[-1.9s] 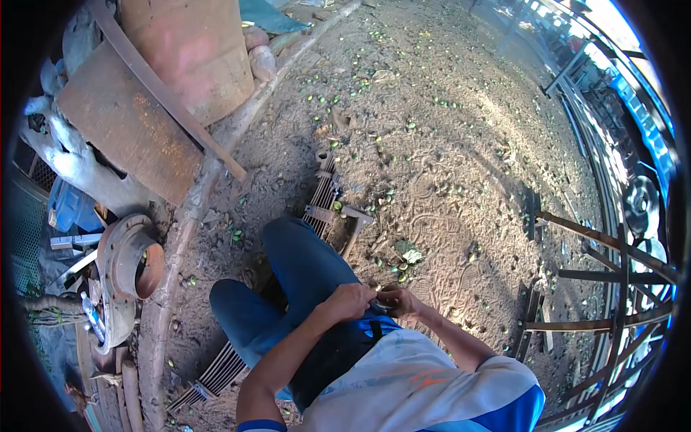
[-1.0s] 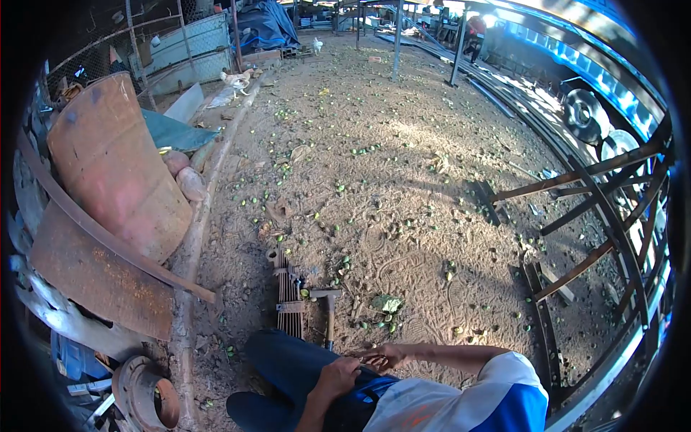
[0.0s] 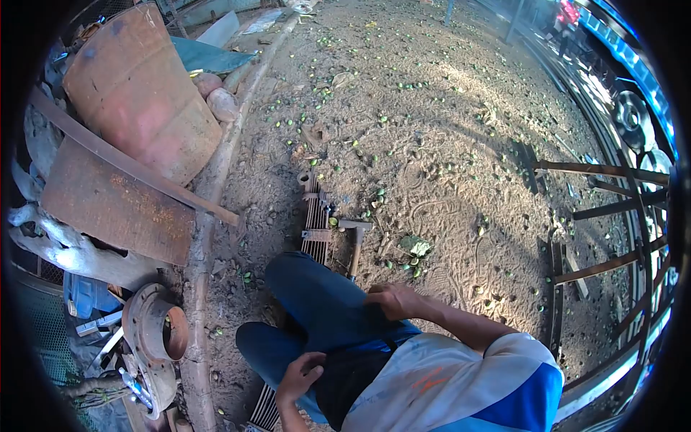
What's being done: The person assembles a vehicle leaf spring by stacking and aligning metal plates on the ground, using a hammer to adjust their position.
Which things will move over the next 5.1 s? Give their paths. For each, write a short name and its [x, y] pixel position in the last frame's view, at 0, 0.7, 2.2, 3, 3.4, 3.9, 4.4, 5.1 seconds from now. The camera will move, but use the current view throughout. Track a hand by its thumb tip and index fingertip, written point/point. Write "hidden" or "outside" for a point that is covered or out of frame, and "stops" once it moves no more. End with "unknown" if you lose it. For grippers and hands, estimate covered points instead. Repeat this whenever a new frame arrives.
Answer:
hammer with black-wrapped handle: [356, 251] [356, 251] [356, 251] [359, 258] [367, 252] [348, 249] [251, 334] [271, 307]
left hand: [327, 370]/[327, 360] [334, 407]/[331, 403] [307, 341]/[304, 336] [333, 342]/[332, 337] [335, 341]/[334, 337] [328, 328]/[321, 320] [256, 334]/[260, 331] [281, 305]/[277, 304]
right hand: [381, 306]/[368, 303] [329, 389]/[324, 376] [355, 260]/[356, 256] [349, 260]/[351, 253] [354, 245]/[356, 245] [336, 257]/[339, 250] [314, 309]/[308, 305] [355, 326]/[352, 325]

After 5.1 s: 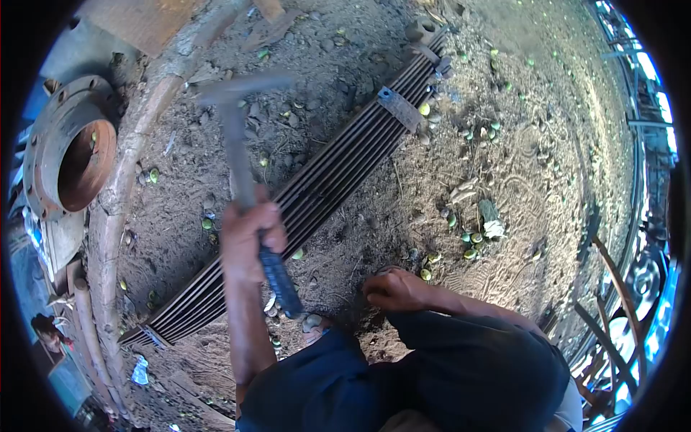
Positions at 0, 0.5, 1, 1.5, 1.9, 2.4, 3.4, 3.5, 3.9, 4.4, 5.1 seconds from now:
hammer with black-wrapped handle: [246, 194] [326, 181] [223, 147] [155, 153] [256, 197] [235, 286] [258, 287] [261, 291] [259, 287] [259, 286] [252, 286]
left hand: [272, 207]/[263, 199] [344, 187]/[337, 182] [270, 143]/[265, 148] [187, 130]/[180, 130] [273, 197]/[267, 197] [258, 296]/[250, 288] [271, 295]/[273, 291] [270, 296]/[273, 292] [270, 297]/[269, 291] stops
right hand: [373, 298]/[368, 292] [390, 294]/[385, 288] [405, 298]/[398, 292] [407, 296]/[401, 289] [398, 298]/[390, 292] [378, 295]/[374, 289] [356, 305]/[350, 298] [356, 305]/[349, 300] [346, 305]/[339, 298] stops

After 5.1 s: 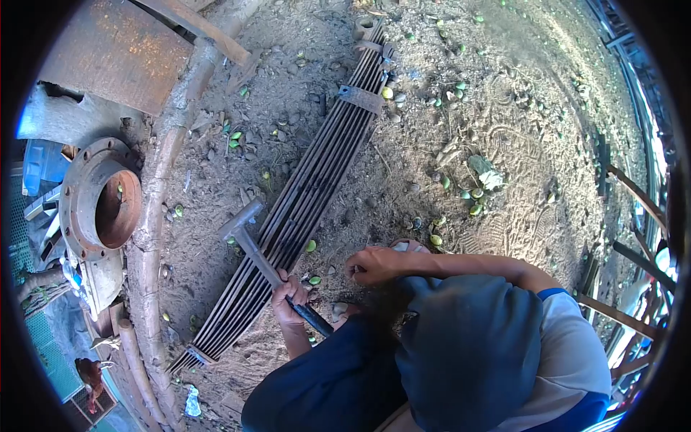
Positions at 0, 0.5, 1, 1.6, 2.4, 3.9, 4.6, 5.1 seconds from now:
hammer with black-wrapped handle: [270, 273] [270, 283] [268, 280] [289, 220] [423, 154] [425, 128] [420, 131] [418, 137]
left hand: [286, 283]/[284, 278] [284, 289]/[281, 283] [282, 290]/[280, 283] [320, 253]/[304, 239] [415, 150]/[421, 138] [419, 132]/[419, 120] [418, 139]/[420, 129] [421, 146]/[419, 133]
right hand: [357, 278]/[352, 275] [405, 275]/[401, 269] [469, 294]/[458, 286] [447, 240]/[435, 238] [457, 156]/[437, 171] [453, 137]/[443, 148] stops

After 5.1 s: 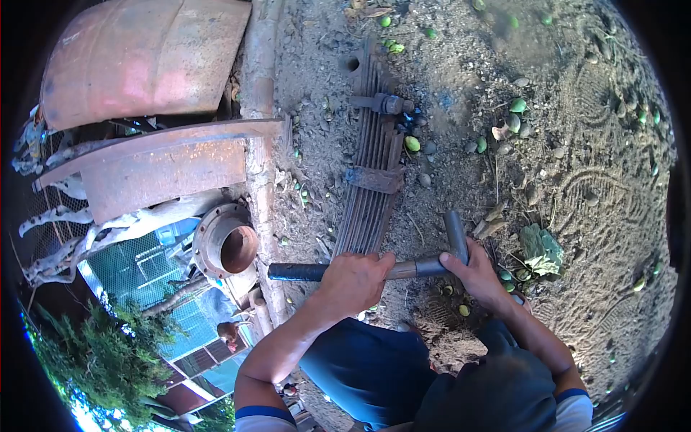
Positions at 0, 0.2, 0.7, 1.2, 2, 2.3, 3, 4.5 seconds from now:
hammer with black-wrapped handle: [378, 271] [373, 277] [366, 285] [360, 294] [347, 306] [340, 313] [332, 323] [387, 313]
left hand: [380, 281]/[381, 266] [375, 287]/[376, 272] [368, 291]/[373, 280] [363, 305]/[364, 292] [350, 318]/[353, 306] [336, 323]/[345, 312] [329, 337]/[333, 327] [373, 341]/[375, 319]
right hand: [442, 254]/[449, 243] [436, 262]/[443, 252] [432, 268]/[440, 265] [424, 276]/[431, 278] [410, 287]/[418, 292] [401, 294]/[410, 299] [390, 307]/[395, 302] [470, 269]/[449, 244]

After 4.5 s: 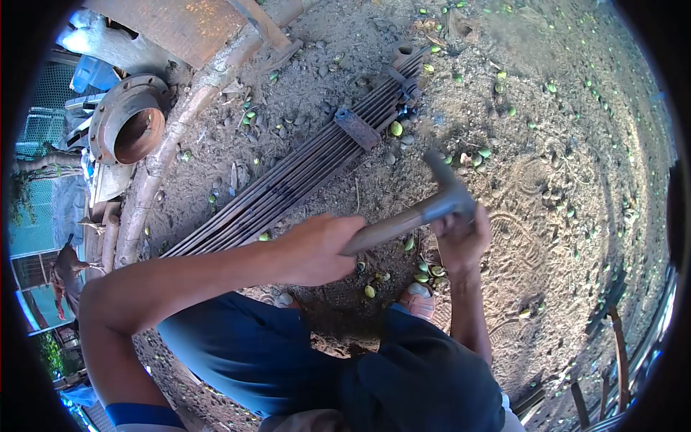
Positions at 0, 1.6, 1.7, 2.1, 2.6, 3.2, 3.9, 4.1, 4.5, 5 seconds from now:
hammer with black-wrapped handle: [373, 234] [603, 186] [587, 172] [543, 155] [442, 154] [605, 213] [540, 188] [482, 158] [462, 186] [460, 184]
left hand: [353, 262]/[357, 237] [324, 256]/[327, 240] [329, 258]/[332, 242] [317, 269]/[323, 249] [326, 266]/[332, 248] [317, 254]/[322, 238] [333, 238]/[334, 229] [353, 238]/[353, 227] [357, 242]/[357, 233] [343, 242]/[345, 227]
right hand: [477, 205]/[447, 192] [613, 173]/[613, 181] [581, 157]/[582, 163] [544, 135]/[544, 141] [475, 143]/[478, 145] [616, 203]/[616, 208] [548, 166]/[548, 172] [507, 152]/[503, 154] [450, 170]/[458, 169] [451, 187]/[456, 178]

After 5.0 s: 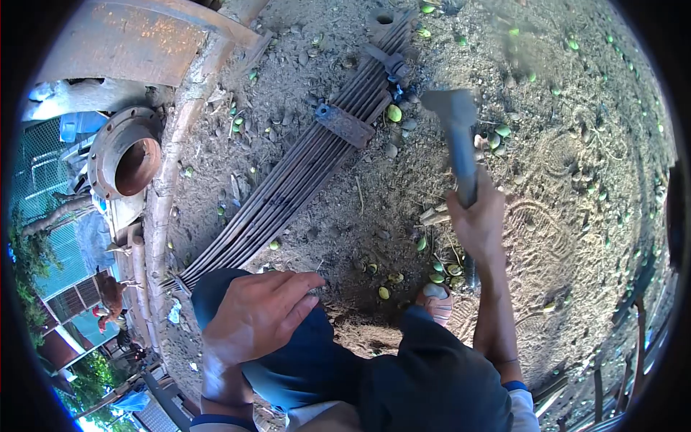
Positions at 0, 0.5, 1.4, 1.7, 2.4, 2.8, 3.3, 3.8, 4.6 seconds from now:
hammer with black-wrapped handle: [468, 192] [400, 240] [393, 247] [380, 255] [376, 274] [381, 282] [393, 272] [389, 276] [381, 282]
left hand: [314, 300]/[316, 282] [275, 319]/[276, 297] [191, 377]/[191, 354] [191, 401]/[190, 397] [189, 398]/[190, 390] [185, 398]/[187, 390] [191, 402]/[189, 391] [188, 402]/[194, 392] [191, 410]/[190, 404]
right hand: [457, 197]/[463, 183] [397, 250]/[402, 239] [388, 259]/[395, 237] [378, 268]/[381, 247] [372, 287]/[381, 269] [373, 302]/[387, 281] [391, 298]/[399, 281] [377, 286]/[383, 272] [379, 302]/[398, 295]

